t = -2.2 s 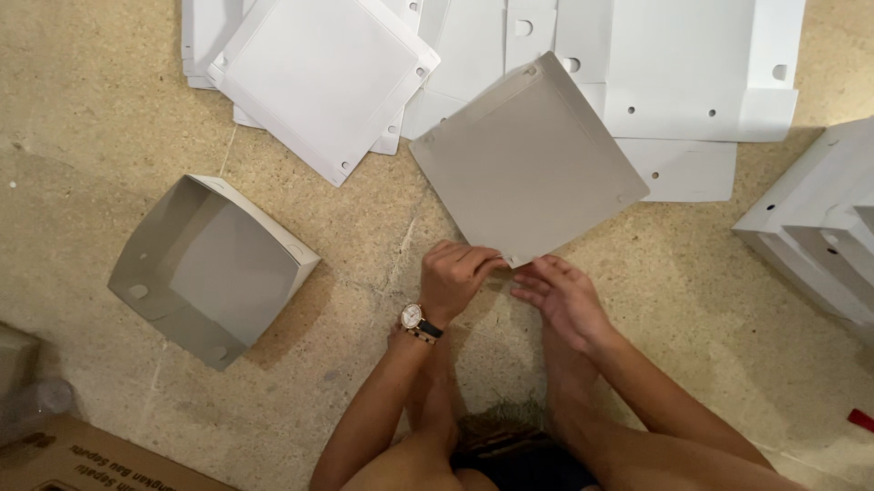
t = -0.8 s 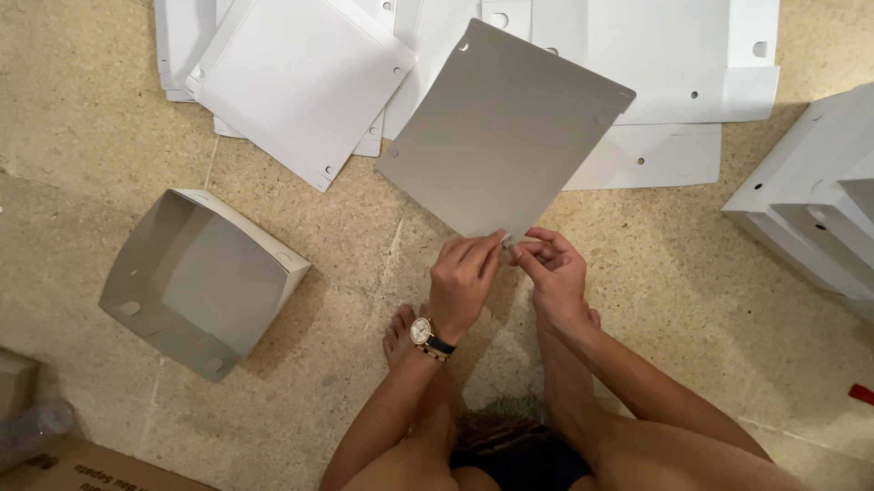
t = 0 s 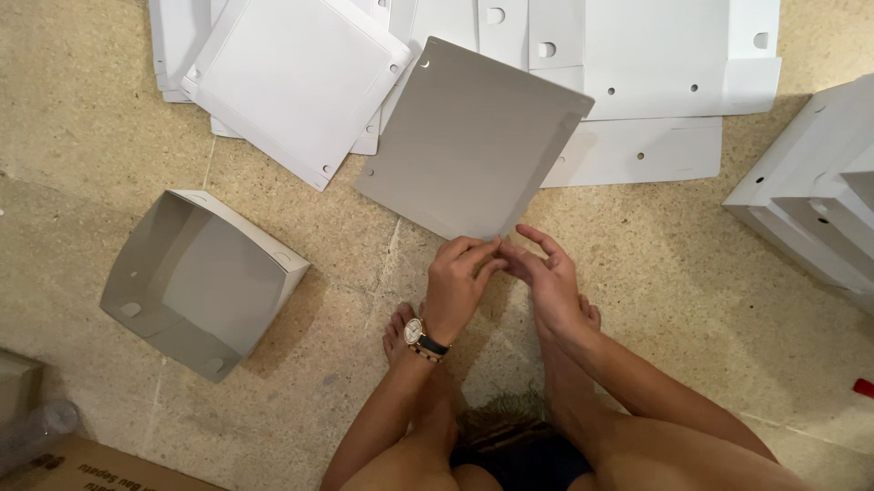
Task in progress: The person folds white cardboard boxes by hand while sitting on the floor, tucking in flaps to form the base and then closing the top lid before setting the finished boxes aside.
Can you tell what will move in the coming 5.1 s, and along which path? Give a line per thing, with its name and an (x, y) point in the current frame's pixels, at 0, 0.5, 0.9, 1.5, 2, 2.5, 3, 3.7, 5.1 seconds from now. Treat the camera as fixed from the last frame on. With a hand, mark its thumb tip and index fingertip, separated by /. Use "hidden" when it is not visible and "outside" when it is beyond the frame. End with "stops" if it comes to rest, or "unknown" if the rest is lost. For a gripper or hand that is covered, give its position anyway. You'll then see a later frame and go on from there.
shallow white cardboard box lid: (474, 142) (471, 150) (457, 157) (459, 189) (467, 207) (431, 232) (422, 244) (421, 246) (504, 185)
left hand: (502, 259)/(500, 245) (488, 262)/(495, 247) (484, 263)/(492, 244) (478, 293)/(486, 267) (527, 249)/(506, 254) (523, 220)/(518, 224) (503, 241)/(507, 235) (505, 244)/(506, 234) (502, 281)/(508, 288)
right hand: (516, 250)/(517, 226) (499, 257)/(521, 233) (496, 264)/(514, 237) (548, 222)/(558, 211) (553, 230)/(560, 227) (524, 248)/(529, 240) (518, 244)/(518, 239) (515, 242)/(513, 237) (570, 216)/(577, 204)

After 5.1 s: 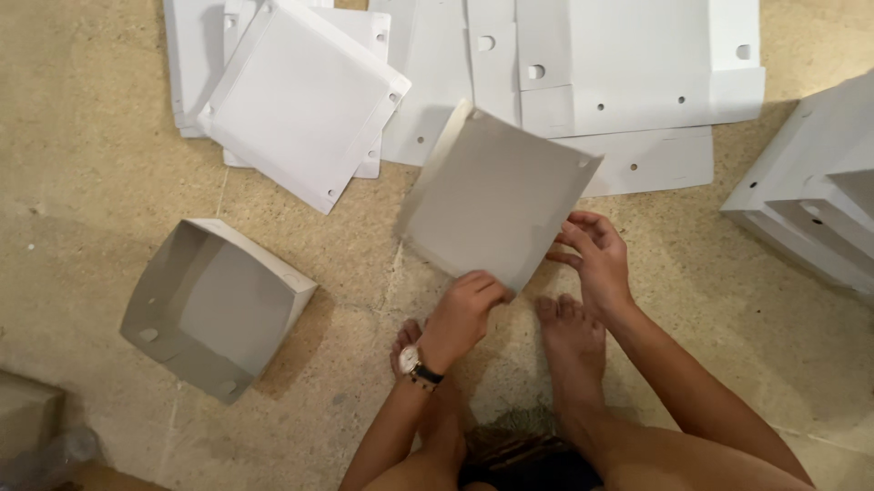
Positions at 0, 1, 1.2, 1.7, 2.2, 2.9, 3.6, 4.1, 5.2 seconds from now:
shallow white cardboard box lid: (497, 199) (436, 215) (435, 217) (430, 217) (427, 215) (421, 218) (447, 193) (476, 255) (429, 272)
left hand: (499, 292)/(506, 299) (520, 278)/(502, 245) (521, 281)/(503, 246) (514, 266)/(499, 236) (516, 264)/(500, 237) (517, 268)/(503, 237) (512, 276)/(508, 240) (490, 356)/(498, 313) (508, 276)/(507, 271)
right hand: (563, 226)/(570, 215) (533, 277)/(513, 255) (531, 271)/(512, 253) (521, 239)/(523, 241) (515, 244)/(513, 253) (507, 253)/(507, 255) (522, 291)/(508, 267) (555, 230)/(556, 209) (520, 241)/(519, 257)

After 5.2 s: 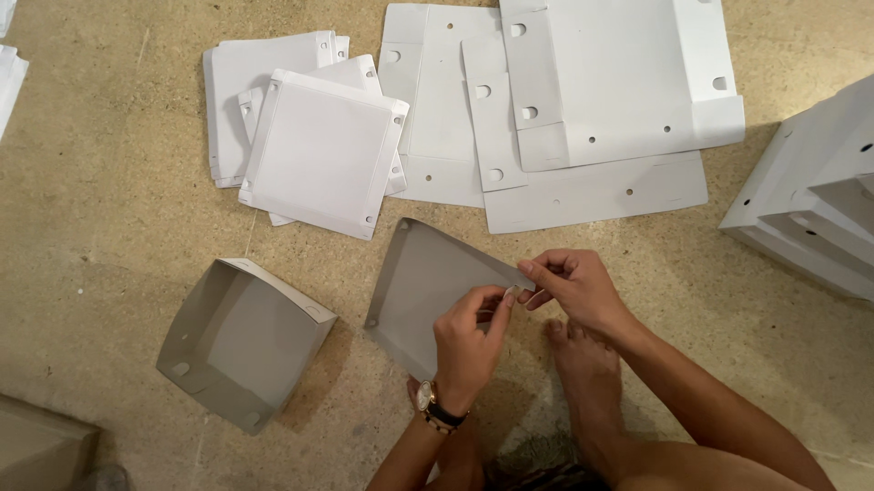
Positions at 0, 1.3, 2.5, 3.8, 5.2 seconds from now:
shallow white cardboard box lid: (437, 296) (403, 310) (405, 315) (404, 316) (511, 252)
left hand: (510, 296)/(509, 291) (474, 291)/(468, 292) (473, 296)/(472, 279) (478, 309)/(467, 279) (321, 385)/(330, 361)
right hand: (519, 263)/(520, 279) (490, 301)/(490, 289) (483, 292)/(483, 289) (486, 311)/(477, 289) (561, 255)/(558, 230)

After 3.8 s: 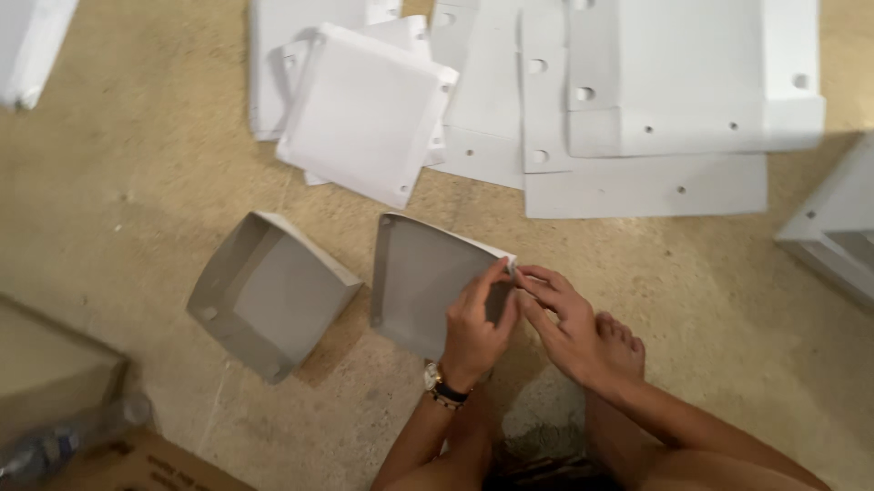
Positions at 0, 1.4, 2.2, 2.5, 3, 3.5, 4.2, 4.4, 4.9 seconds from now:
shallow white cardboard box lid: (437, 289) (550, 238) (572, 227) (491, 247) (480, 248) (488, 254) (492, 255) stops
deep white cardboard box base: (273, 296) (282, 311) (439, 262) (468, 259) hidden hidden hidden hidden hidden
left hand: (514, 291)/(507, 259) (343, 347)/(354, 324) (427, 325)/(428, 291) (439, 322)/(404, 286) (442, 319)/(404, 290) (449, 322)/(414, 293) (444, 330)/(428, 314) (445, 332)/(439, 324) (442, 334)/(438, 325)
right hand: (523, 294)/(514, 270) (604, 247)/(605, 220) (628, 231)/(632, 206) (536, 224)/(569, 186) (513, 220)/(546, 186) (527, 230)/(553, 198) (552, 285)/(574, 288) (560, 286)/(576, 289) (566, 295)/(574, 286)

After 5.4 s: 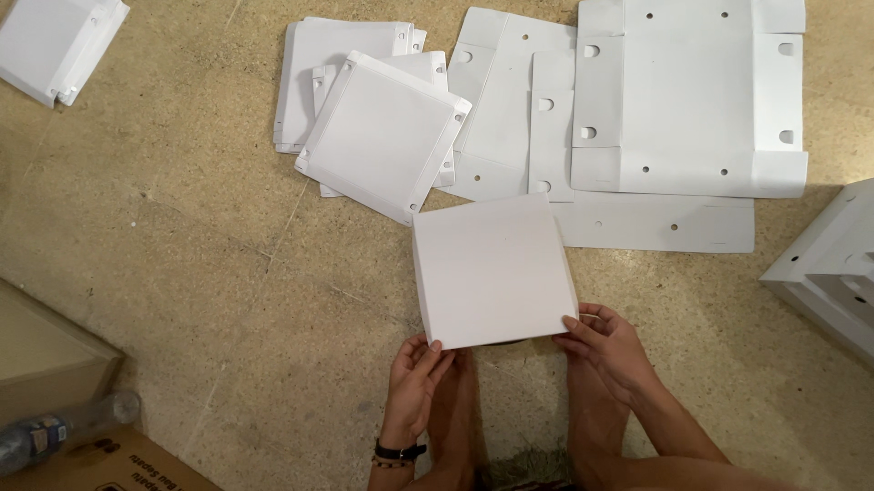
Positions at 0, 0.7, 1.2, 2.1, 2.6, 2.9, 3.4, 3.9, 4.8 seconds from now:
shallow white cardboard box lid: (494, 271) (492, 271) (482, 267) (481, 268) (484, 265) (488, 260) (494, 256) (491, 253) (494, 247)
left hand: (435, 346)/(430, 335) (432, 346)/(427, 332) (425, 344)/(420, 333) (430, 344)/(421, 331) (431, 343)/(422, 331) (440, 325)/(429, 324) (441, 321)/(429, 318) (440, 313)/(424, 309) (451, 208)/(418, 201)
right hand: (569, 321)/(574, 309) (567, 323)/(570, 309) (568, 318)/(566, 311) (556, 315)/(560, 306) (560, 316)/(563, 306) (561, 312)/(565, 302) (567, 314)/(574, 303) (560, 307)/(571, 297) (530, 203)/(560, 178)

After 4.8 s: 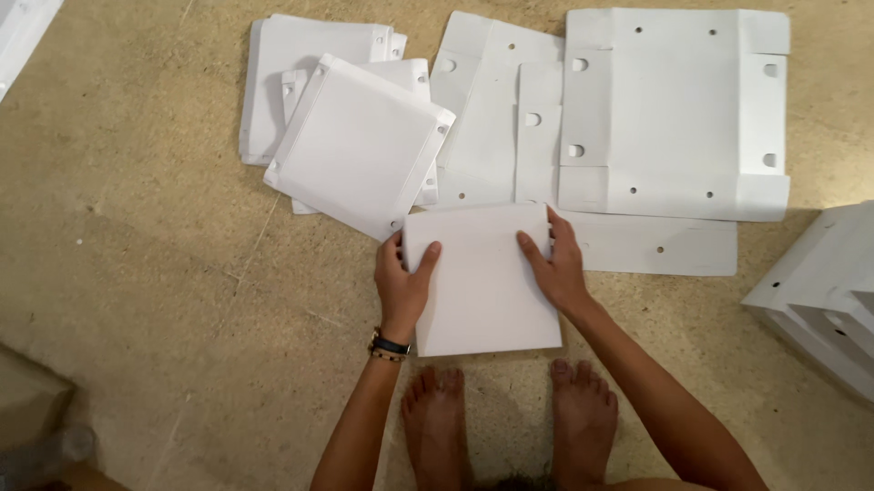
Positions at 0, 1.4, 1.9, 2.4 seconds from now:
shallow white cardboard box lid: (482, 280) (500, 314) (518, 346) hidden
left hand: (437, 241)/(401, 229) (459, 309)/(438, 274) (445, 339)/(436, 295) (433, 323)/(422, 296)
right hand: (519, 234)/(550, 205) (553, 287)/(564, 259) (593, 336)/(605, 277) (563, 397)/(565, 379)

